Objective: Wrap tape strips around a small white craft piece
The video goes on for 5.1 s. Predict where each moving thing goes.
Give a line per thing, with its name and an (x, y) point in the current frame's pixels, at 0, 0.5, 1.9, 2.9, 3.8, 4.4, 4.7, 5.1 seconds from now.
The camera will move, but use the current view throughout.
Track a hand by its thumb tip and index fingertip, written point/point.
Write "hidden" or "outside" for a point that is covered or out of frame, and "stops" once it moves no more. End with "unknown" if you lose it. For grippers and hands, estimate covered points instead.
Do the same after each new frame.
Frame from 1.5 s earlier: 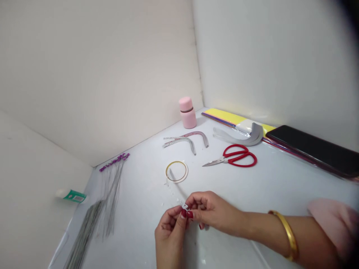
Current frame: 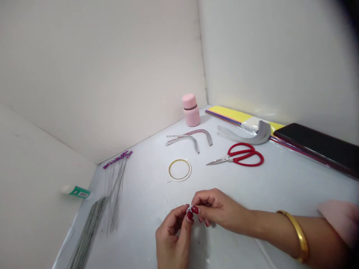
white patterned ribbon strip craft piece: (191, 209) (191, 230) (191, 215) (192, 214) (192, 230) (190, 212) (191, 211) (192, 214)
left hand: (192, 214)/(190, 209) (192, 211)/(191, 219) (198, 216)/(193, 207) (192, 210)/(193, 214) (190, 208)/(193, 221) (194, 213)/(192, 209) (192, 210)/(193, 221) (190, 208)/(191, 225)
right hand: (193, 211)/(195, 216) (198, 214)/(196, 226) (192, 210)/(198, 215) (199, 214)/(200, 225) (195, 216)/(199, 224) (193, 210)/(198, 217) (192, 209)/(198, 216) (198, 215)/(199, 223)

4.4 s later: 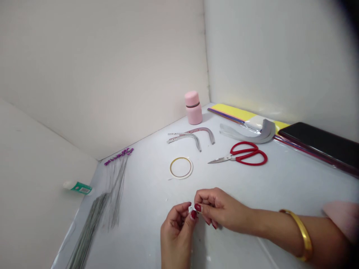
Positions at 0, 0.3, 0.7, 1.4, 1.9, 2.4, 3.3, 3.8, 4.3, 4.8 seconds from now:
white patterned ribbon strip craft piece: (192, 209) (192, 208) (193, 212) (192, 221) (194, 213) (176, 222) (174, 211) stops
left hand: (196, 210)/(193, 207) (194, 207)/(194, 219) (191, 205)/(192, 222) (192, 206)/(195, 217) (191, 206)/(193, 224) (203, 220)/(208, 222) (192, 209)/(194, 219) (192, 209)/(195, 221) (189, 207)/(193, 219) (194, 209)/(194, 223)
right hand: (194, 208)/(200, 215) (194, 207)/(200, 214) (199, 213)/(201, 221) (196, 210)/(200, 219) (194, 209)/(199, 215) (193, 197)/(199, 204) (191, 212)/(200, 219) (195, 214)/(202, 223) (193, 215)/(200, 220) (199, 220)/(204, 228)

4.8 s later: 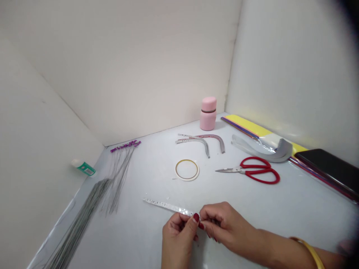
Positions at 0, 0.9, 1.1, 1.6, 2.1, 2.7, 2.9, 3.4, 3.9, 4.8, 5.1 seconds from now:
white patterned ribbon strip craft piece: (178, 209) (179, 211) (181, 212) (183, 210) (189, 202) (192, 204) (193, 208) (190, 207) (187, 203) (200, 198) (199, 198)
left hand: (199, 212)/(196, 226) (198, 211)/(198, 223) (198, 211)/(198, 223) (197, 211)/(198, 228) (204, 220)/(202, 218) (202, 218)/(200, 218) (203, 215)/(189, 206) (191, 206)/(182, 196) (197, 211)/(183, 198) (191, 217)/(198, 212) (195, 215)/(199, 218)
right hand: (203, 224)/(206, 234) (198, 215)/(201, 229) (199, 215)/(203, 231) (199, 214)/(204, 222) (201, 203)/(204, 214) (201, 212)/(206, 224) (204, 213)/(205, 225) (200, 217)/(203, 223) (199, 212)/(201, 219) (202, 215)/(200, 221) (203, 212)/(201, 215)

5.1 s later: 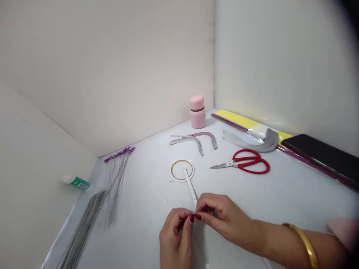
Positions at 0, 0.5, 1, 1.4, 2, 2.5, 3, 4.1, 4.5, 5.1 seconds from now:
white patterned ribbon strip craft piece: (194, 199) (190, 205) (193, 224) (209, 236) (210, 239) (214, 237) (215, 240) (206, 232) (203, 235) (204, 237)
left hand: (191, 217)/(195, 219) (194, 214)/(194, 217) (188, 210)/(189, 221) (190, 210)/(192, 224) (191, 211)/(192, 225) (192, 212)/(193, 223) (191, 212)/(192, 219) (190, 217)/(190, 206) (193, 213)/(192, 212) (194, 214)/(194, 215)
right hand: (199, 213)/(197, 216) (195, 212)/(199, 221) (194, 228)/(201, 237) (192, 221)/(198, 225) (192, 221)/(197, 230) (194, 221)/(198, 230) (193, 224)/(196, 230) (196, 211)/(192, 221) (193, 216)/(194, 224) (195, 221)/(195, 229)

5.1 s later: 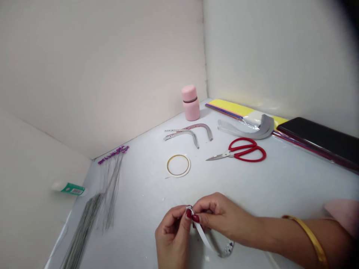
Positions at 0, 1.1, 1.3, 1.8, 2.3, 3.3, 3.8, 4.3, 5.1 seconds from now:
white patterned ribbon strip craft piece: (202, 233) (201, 234) (206, 233) (211, 226) (214, 229) (209, 226) (207, 231) (208, 227) (200, 230)
left hand: (190, 211)/(191, 211) (190, 214)/(193, 208) (190, 215)/(195, 210) (190, 211)/(191, 214) (187, 218)/(192, 215) (188, 210)/(192, 215) (187, 212)/(193, 218) (189, 210)/(194, 211) (188, 215)/(194, 207)
right hand: (192, 218)/(193, 226) (190, 208)/(191, 220) (191, 208)/(195, 220) (191, 216)/(195, 222) (191, 216)/(196, 221) (192, 213)/(195, 218) (192, 221)/(197, 227) (190, 215)/(195, 220) (190, 210)/(192, 216)

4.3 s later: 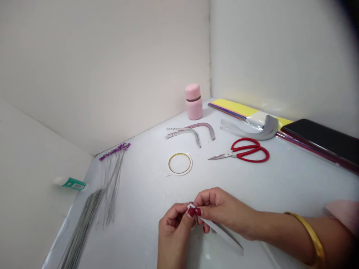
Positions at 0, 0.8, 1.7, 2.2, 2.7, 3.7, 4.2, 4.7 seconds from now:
white patterned ribbon strip craft piece: (211, 224) (202, 227) (192, 210) (194, 205) (193, 206) (205, 224) (204, 219) (199, 215)
left hand: (191, 207)/(196, 208) (190, 212)/(196, 204) (188, 206)/(188, 208) (190, 215)/(197, 210) (192, 209)/(194, 210) (191, 215)/(198, 208) (191, 209)/(194, 210) (191, 208)/(193, 209)

